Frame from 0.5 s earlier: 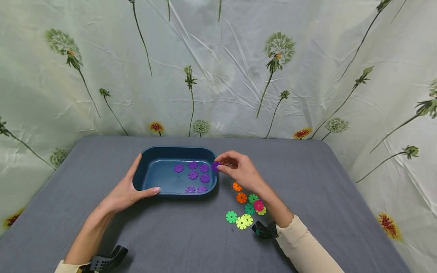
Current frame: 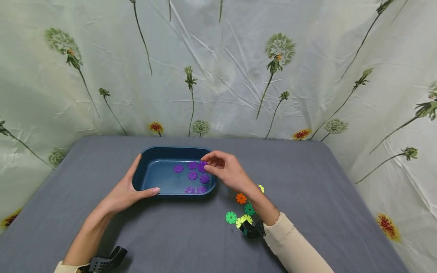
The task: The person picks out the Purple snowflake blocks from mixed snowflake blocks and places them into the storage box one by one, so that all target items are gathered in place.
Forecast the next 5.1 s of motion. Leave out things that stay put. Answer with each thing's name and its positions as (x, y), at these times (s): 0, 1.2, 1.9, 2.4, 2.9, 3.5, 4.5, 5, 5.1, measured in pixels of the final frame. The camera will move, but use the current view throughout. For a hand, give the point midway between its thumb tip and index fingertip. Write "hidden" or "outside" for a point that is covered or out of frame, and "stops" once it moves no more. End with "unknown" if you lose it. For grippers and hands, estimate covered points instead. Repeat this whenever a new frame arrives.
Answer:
purple snowflake block: (203, 166) (184, 169) (181, 176) (179, 182) stops
right hand: (201, 166) (183, 169) (179, 176) (178, 174) (185, 172) (202, 173) (231, 176) (240, 183) (242, 184)

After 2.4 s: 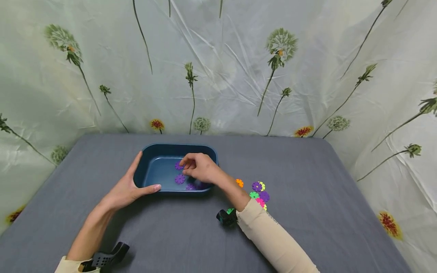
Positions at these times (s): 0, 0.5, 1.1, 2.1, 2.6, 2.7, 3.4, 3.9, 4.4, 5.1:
purple snowflake block: (257, 187) (257, 187) (257, 187) (257, 187) (257, 187) (257, 187) (257, 187) (257, 184) (254, 185) (243, 172)
right hand: (179, 171) (186, 169) (202, 171) (232, 174) (241, 181) (243, 182) (253, 183) (253, 186) (252, 183) (242, 172)

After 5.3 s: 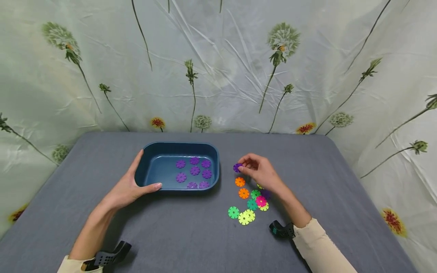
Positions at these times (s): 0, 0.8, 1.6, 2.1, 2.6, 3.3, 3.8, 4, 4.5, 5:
purple snowflake block: (238, 168) (216, 159) (197, 161) (190, 159) (183, 161) (174, 162) (167, 162) (166, 162) stops
right hand: (237, 168) (215, 158) (196, 160) (188, 159) (181, 160) (171, 161) (166, 161) (165, 161) (168, 163) (174, 164)

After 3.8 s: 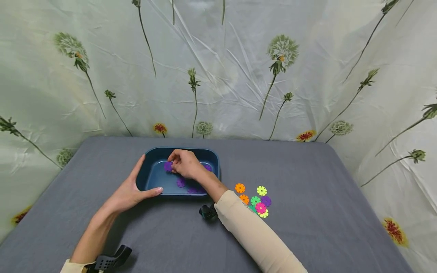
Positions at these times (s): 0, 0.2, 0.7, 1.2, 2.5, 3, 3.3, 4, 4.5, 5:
right hand: (168, 165) (167, 165) (169, 167) (175, 168) (199, 166) (209, 169) (217, 171) (243, 177) (256, 191) (265, 200)

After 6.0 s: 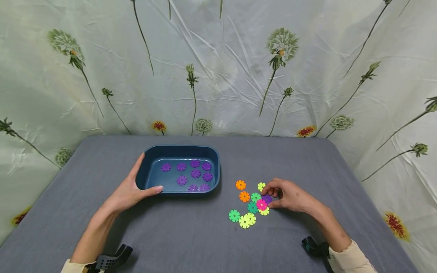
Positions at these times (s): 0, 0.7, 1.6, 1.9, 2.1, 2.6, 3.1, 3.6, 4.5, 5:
purple snowflake block: (267, 199) (263, 191) (242, 175) (232, 173) (227, 172) (217, 165) (202, 164) (189, 165) (176, 173) (170, 176)
right hand: (264, 203) (260, 193) (240, 176) (231, 173) (225, 171) (214, 165) (199, 164) (187, 165) (174, 173) (174, 173)

